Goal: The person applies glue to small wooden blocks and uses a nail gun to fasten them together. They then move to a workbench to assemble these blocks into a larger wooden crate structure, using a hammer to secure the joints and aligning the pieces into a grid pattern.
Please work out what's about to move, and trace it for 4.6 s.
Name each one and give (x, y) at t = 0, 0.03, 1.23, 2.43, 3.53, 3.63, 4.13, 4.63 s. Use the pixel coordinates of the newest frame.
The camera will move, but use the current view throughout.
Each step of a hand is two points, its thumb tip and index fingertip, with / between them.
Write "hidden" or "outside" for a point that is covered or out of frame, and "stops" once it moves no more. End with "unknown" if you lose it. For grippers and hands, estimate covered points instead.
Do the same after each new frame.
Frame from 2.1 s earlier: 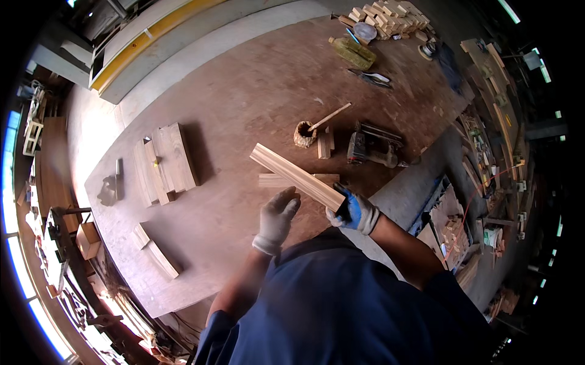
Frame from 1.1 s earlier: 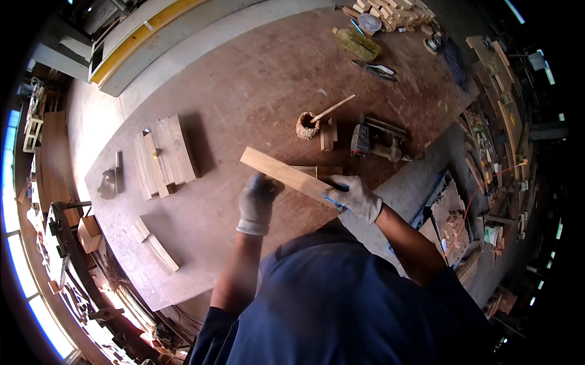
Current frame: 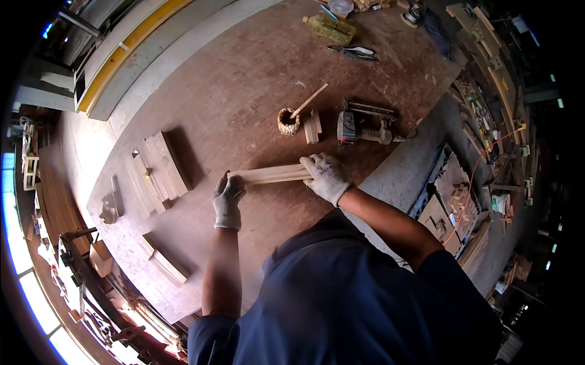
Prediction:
long wooden slat: (273, 176) (274, 176) (287, 172) stops
small wooden block: (311, 130) (311, 130) (322, 129) (269, 160) (263, 152) (260, 147) (264, 136) (279, 141)
wooden glue stick: (310, 99) (310, 99) (310, 99) (300, 113) (321, 108) (328, 108) (323, 112) (324, 118)
left hand: (230, 177)/(232, 171) (229, 177)/(232, 172) (270, 175)/(267, 165) (274, 166)/(271, 156) (261, 154)/(263, 146) (257, 149)/(262, 142) (258, 137)/(267, 131) (290, 147)/(284, 131)
right hand: (306, 182)/(305, 165) (305, 183)/(304, 164) (329, 137)/(329, 132) (296, 113)/(296, 112) (315, 106)/(312, 108) (325, 104)/(321, 107) (347, 107)/(335, 108) (350, 110)/(336, 110)

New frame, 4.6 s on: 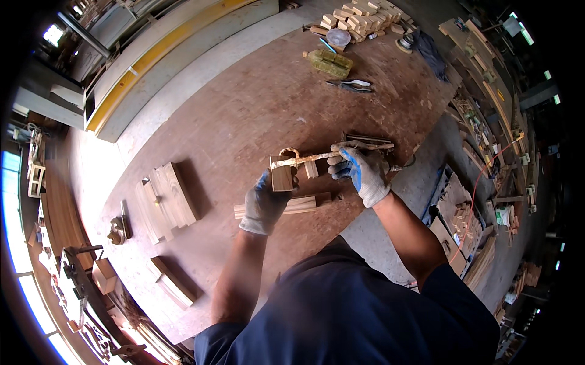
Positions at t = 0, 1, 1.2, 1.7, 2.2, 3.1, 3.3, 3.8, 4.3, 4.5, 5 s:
wooden glue stick: (322, 156) (337, 174) (335, 165) (346, 159) (347, 158) (359, 166) (353, 175) (342, 206) (341, 206) (341, 186) (335, 197)
left hand: (291, 182)/(286, 167) (290, 185)/(286, 169) (286, 184)/(285, 172) (277, 179)/(285, 170) (278, 184)/(284, 173) (277, 181)/(286, 174) (278, 179)/(288, 172) (287, 185)/(284, 170) (292, 186)/(284, 173) stops
right hand: (346, 146)/(334, 146) (346, 168)/(337, 168) (344, 159)/(335, 158) (357, 154)/(348, 152) (353, 156)/(344, 153) (367, 163)/(353, 163) (365, 171)/(353, 170) (350, 208)/(342, 204) (347, 207)/(338, 206) (347, 189)/(340, 184) (338, 201)/(332, 197)

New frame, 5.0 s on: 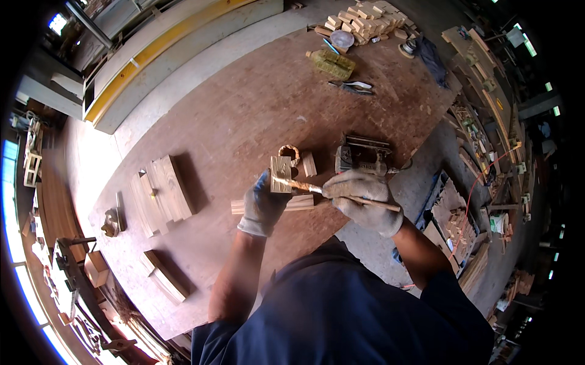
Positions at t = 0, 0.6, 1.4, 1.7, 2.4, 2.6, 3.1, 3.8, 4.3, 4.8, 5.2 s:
small wooden block: (281, 174) (281, 175) (276, 171) (273, 171) (266, 202) (274, 203) (299, 204) stops
wooden glue stick: (337, 193) (338, 203) (332, 209) (345, 187) (302, 137) stops
left hand: (291, 184)/(286, 170) (292, 186)/(288, 169) (282, 178)/(282, 165) (272, 174)/(278, 165) (276, 211)/(273, 196) (276, 215)/(277, 195) (294, 213)/(301, 193) (295, 213)/(302, 192) (299, 214)/(304, 191) (296, 210)/(301, 193) (298, 209)/(301, 194)
right hand: (338, 199)/(332, 194) (341, 203)/(335, 199) (338, 221)/(327, 215) (346, 192)/(342, 189) (289, 144)/(293, 145) (309, 160)/(314, 155) (335, 214)/(340, 194) (334, 214)/(339, 195) (333, 214)/(339, 195) (333, 213)/(338, 195) (325, 211)/(328, 204)

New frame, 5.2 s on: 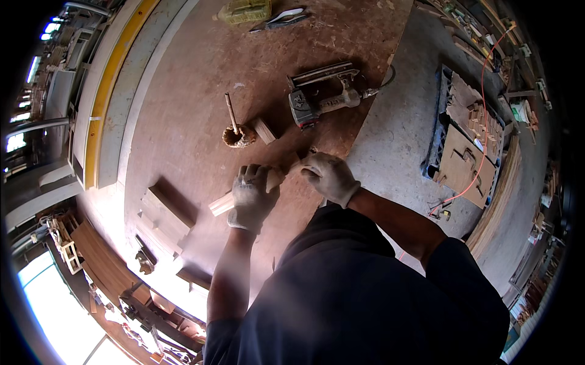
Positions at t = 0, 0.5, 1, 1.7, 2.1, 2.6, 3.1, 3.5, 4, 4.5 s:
pneumatic nail gun: (323, 97) (323, 97) (323, 97) (323, 97) (323, 97) (323, 97) (321, 97) (325, 107) (323, 158) (320, 163)
right hand: (304, 174)/(304, 164) (273, 179)/(281, 173) (273, 180)/(284, 176) (273, 178)/(284, 175) (274, 179)/(284, 174) (280, 175)/(287, 171) (325, 107)/(313, 90) (331, 111)/(334, 105) (332, 169)/(324, 156) (326, 173)/(319, 161)

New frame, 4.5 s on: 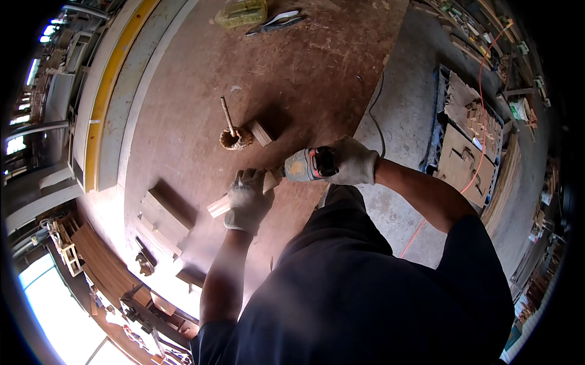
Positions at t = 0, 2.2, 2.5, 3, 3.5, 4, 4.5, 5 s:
small wooden block: (271, 181) (272, 178) (273, 174) (275, 169) (277, 167) (279, 166) (281, 165) (269, 176)
pneumatic nail gun: (315, 164) (310, 153) (237, 160) (196, 190) (190, 200) (191, 202) (188, 207) (199, 202)
left hand: (267, 187)/(264, 170) (272, 189)/(264, 169) (278, 172)/(273, 160) (291, 156)/(284, 146) (296, 158)/(288, 138) (296, 154)/(289, 137) (300, 156)/(293, 134) (283, 153)/(272, 138)
right hand: (322, 174)/(315, 162) (321, 164)/(315, 152) (275, 165)/(274, 149) (227, 180)/(236, 167) (219, 189)/(229, 176) (219, 189)/(226, 178) (217, 192)/(227, 181) (226, 185)/(234, 175)

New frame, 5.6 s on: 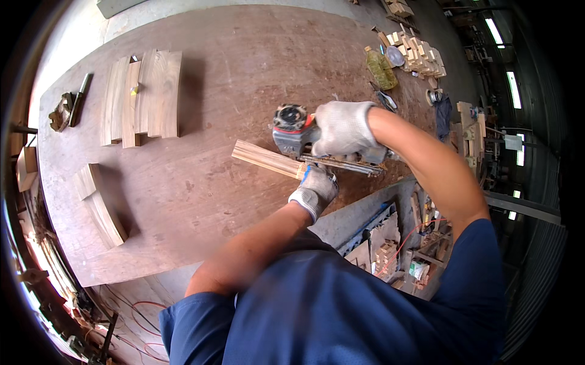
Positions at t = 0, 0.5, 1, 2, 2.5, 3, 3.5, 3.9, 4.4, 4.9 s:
long wooden slat: (282, 167) (282, 167) (278, 162) (292, 247) (217, 287) (141, 288) (164, 271) (137, 277) (101, 264) (90, 237)
wooden slat with attached block: (281, 159) (281, 159) (281, 159) (281, 159) (281, 159) (281, 159) (281, 159) (279, 164) (177, 221) (145, 218)
small wooden block: (303, 172) (308, 173) (301, 172) (263, 179) (193, 243) (125, 248) (145, 222) (116, 242) (87, 240) (85, 207)
pneumatic nail gun: (300, 133) (380, 168) (358, 162) (363, 172) stops
left hand: (329, 180)/(331, 165) (296, 170)/(301, 161) (286, 168)/(295, 157) (280, 212)/(275, 205) (214, 265)/(210, 252) (159, 277)/(160, 266) (173, 252)/(172, 244) (146, 265)/(142, 257) (112, 255)/(110, 258) (106, 233)/(100, 230)
right hand: (321, 151)/(328, 150) (377, 179)/(385, 177) (347, 174)/(353, 157) (285, 229)/(277, 223) (239, 279)/(237, 262) (166, 295)/(168, 273) (262, 198)/(278, 178) (288, 165)/(293, 157) (188, 211)/(182, 201) (169, 231)/(180, 208)

